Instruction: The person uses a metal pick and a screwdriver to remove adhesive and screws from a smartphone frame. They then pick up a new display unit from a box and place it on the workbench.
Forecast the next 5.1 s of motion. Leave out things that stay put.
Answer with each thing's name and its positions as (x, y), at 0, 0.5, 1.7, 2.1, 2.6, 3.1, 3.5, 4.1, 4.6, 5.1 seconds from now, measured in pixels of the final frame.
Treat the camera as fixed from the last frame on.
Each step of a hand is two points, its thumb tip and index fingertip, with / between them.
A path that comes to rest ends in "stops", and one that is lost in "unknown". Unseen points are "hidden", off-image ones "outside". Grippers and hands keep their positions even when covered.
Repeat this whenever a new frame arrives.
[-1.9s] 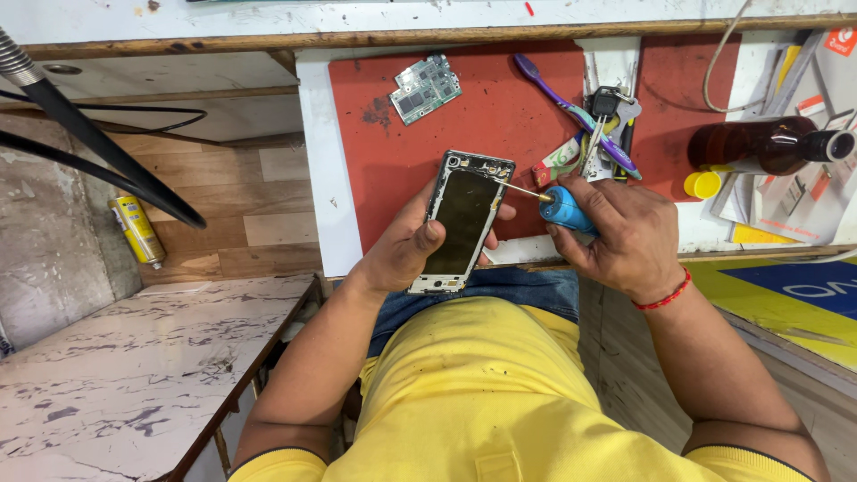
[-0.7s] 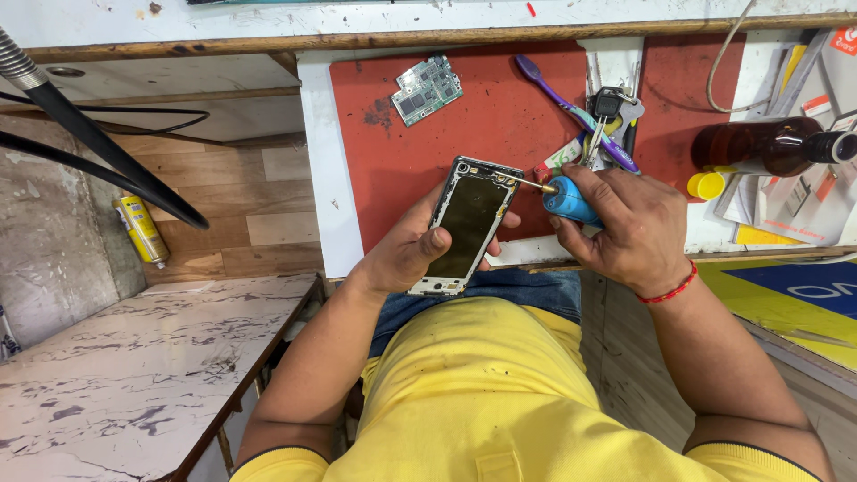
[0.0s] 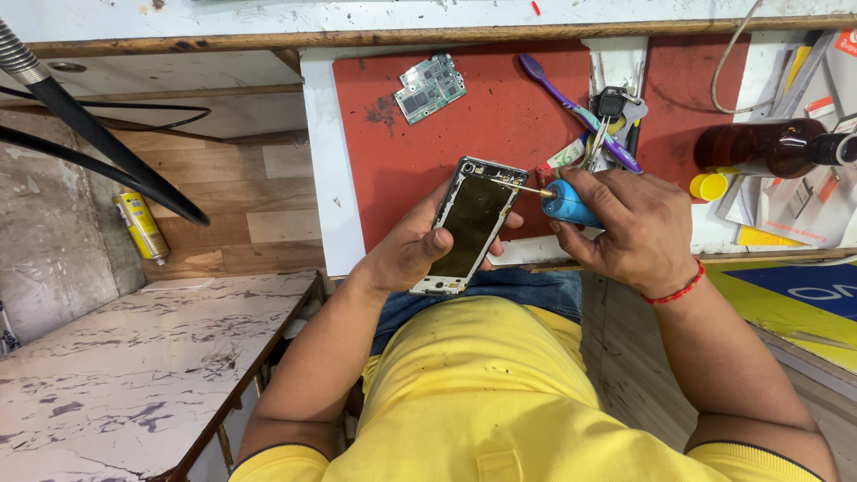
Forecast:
smartphone frame: (469, 226) (471, 225) (471, 224) (472, 224) (473, 224) (468, 221) (467, 220) (467, 222) (467, 225) (413, 230)
blue-handled tool with metal shaft: (569, 202) (573, 202) (579, 197) (576, 199) (573, 204) (561, 211) (551, 217) (564, 208) (567, 209) (581, 197)
left hand: (440, 237)/(496, 185) (438, 235)/(496, 180) (438, 240)/(497, 172) (440, 237)/(496, 173) (442, 237)/(496, 173) (417, 234)/(493, 169) (404, 230)/(492, 169) (412, 232)/(491, 174) (422, 226)/(499, 174) (443, 234)/(444, 215)
right hand: (558, 220)/(563, 170) (559, 216)/(568, 169) (564, 213)/(577, 165) (563, 219)/(573, 169) (561, 217)/(567, 174) (554, 230)/(556, 181) (546, 231)/(548, 183) (551, 223)/(560, 178) (558, 226)/(560, 178) (574, 212)/(570, 169)

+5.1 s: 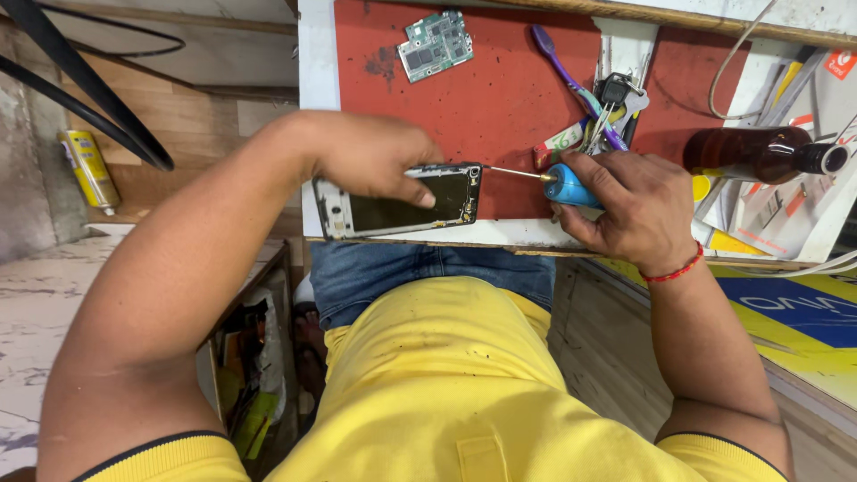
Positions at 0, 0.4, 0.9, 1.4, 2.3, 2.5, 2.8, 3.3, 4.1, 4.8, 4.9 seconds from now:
smartphone frame: (398, 201) (395, 153) stops
left hand: (429, 208)/(431, 190) (420, 214)/(440, 121) (428, 206)/(448, 124) stops

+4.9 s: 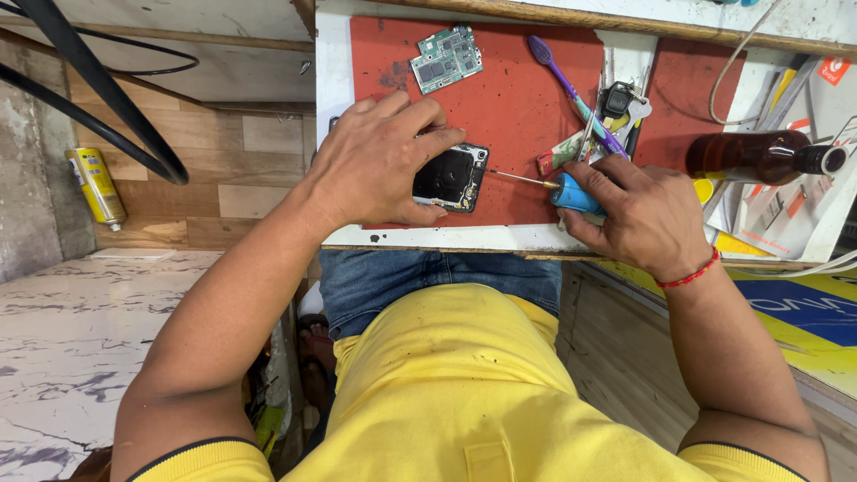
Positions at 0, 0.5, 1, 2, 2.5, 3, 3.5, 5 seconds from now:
smartphone frame: (407, 167) (407, 167) (406, 167) (406, 167) (406, 167) (405, 167) (406, 160) (436, 180)
blue-handled tool with metal shaft: (574, 193) (579, 190) (575, 194) (570, 204) (569, 205) (568, 211) (575, 203) (560, 176)
left hand: (432, 215)/(456, 136) (433, 216)/(455, 138) (432, 215)/(455, 136) (432, 217)/(455, 136) (434, 216)/(455, 136) (433, 217)/(454, 138) (437, 157)/(416, 135) (446, 146)/(435, 156)
right hand: (565, 212)/(571, 165) (567, 211)/(575, 166) (566, 216)/(573, 169) (564, 224)/(564, 177) (561, 226)/(565, 178) (560, 230)/(565, 186) (559, 217)/(571, 175) (544, 189)/(555, 146)

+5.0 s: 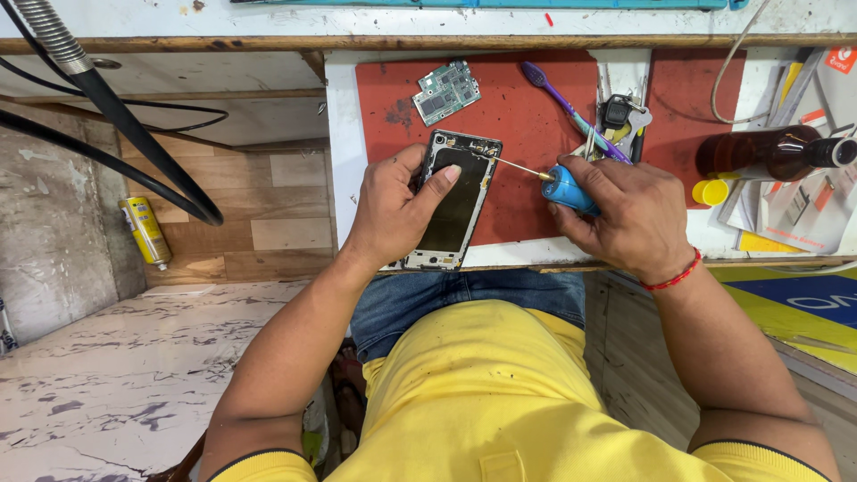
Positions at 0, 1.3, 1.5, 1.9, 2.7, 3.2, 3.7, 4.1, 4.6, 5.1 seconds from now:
smartphone frame: (449, 202) (479, 220) (477, 220) (475, 223) (474, 227) stops
blue-handled tool with metal shaft: (569, 189) (588, 208) (597, 210) (602, 215) (601, 218) (606, 215) stops
left hand: (455, 170)/(446, 180) (481, 185)/(480, 188) (476, 186)/(480, 187) (472, 187)/(478, 188) (473, 191)/(475, 197) (475, 196)/(477, 202) (476, 196)/(478, 202) (477, 197)/(476, 205) stops
right hand: (556, 203)/(562, 161) (580, 224)/(583, 182) (589, 223)/(593, 182) (593, 229)/(603, 186) (593, 235)/(603, 194) (599, 231)/(604, 189) stops

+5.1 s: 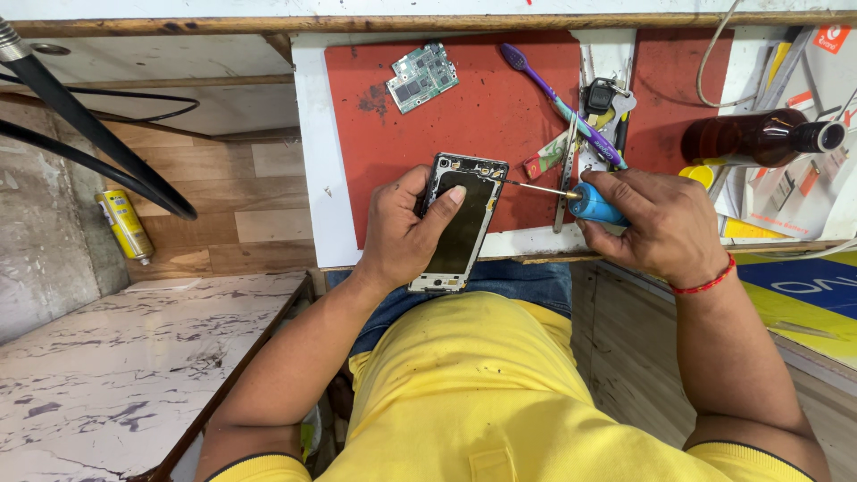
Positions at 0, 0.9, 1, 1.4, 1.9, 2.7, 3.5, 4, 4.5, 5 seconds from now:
smartphone frame: (458, 224) (454, 218) (454, 215) (454, 215) (450, 203) (440, 169) (468, 142) (470, 165) (546, 120) (641, 112)
blue-handled tool with metal shaft: (593, 204) (583, 206) (575, 217) (567, 239) (568, 236) (570, 242) (626, 166) (604, 190) stops
left hand: (459, 188)/(455, 200) (450, 179)/(458, 178) (449, 178)/(458, 177) (450, 178)/(460, 176) (443, 161)/(454, 159) (429, 124)/(441, 122) (447, 122)/(457, 121) (317, 184)/(318, 136) (446, 238)/(407, 167) (459, 304)/(446, 181)
right hand: (585, 221)/(586, 179) (574, 221)/(581, 179) (571, 233)/(572, 188) (565, 255)/(560, 214) (564, 252)/(562, 212) (564, 260)/(560, 217) (607, 175)/(641, 140) (498, 176)/(483, 162) (577, 134)/(574, 125) (624, 142)/(642, 117)

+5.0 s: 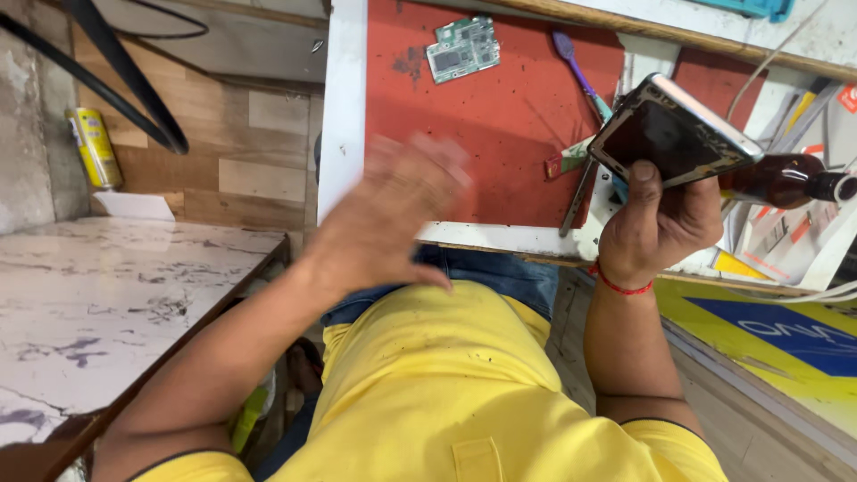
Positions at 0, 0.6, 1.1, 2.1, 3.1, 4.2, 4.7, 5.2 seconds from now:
smartphone frame: (669, 134) (676, 151) (669, 135) (472, 143) (480, 135) (466, 140) (466, 140) (475, 139)
left hand: (453, 294)/(462, 168) (465, 276)/(463, 153) (510, 430)/(553, 377) (380, 278)/(384, 277) (400, 178)/(395, 131) (401, 170)/(380, 162) (383, 165)/(377, 154) (396, 162)/(403, 134)
right hand: (647, 161)/(669, 139) (653, 180)/(672, 154) (641, 173)/(654, 147) (489, 137)/(491, 109) (423, 228)/(460, 113) (458, 187)/(479, 141) (429, 219)/(435, 136) (442, 260)/(434, 166)

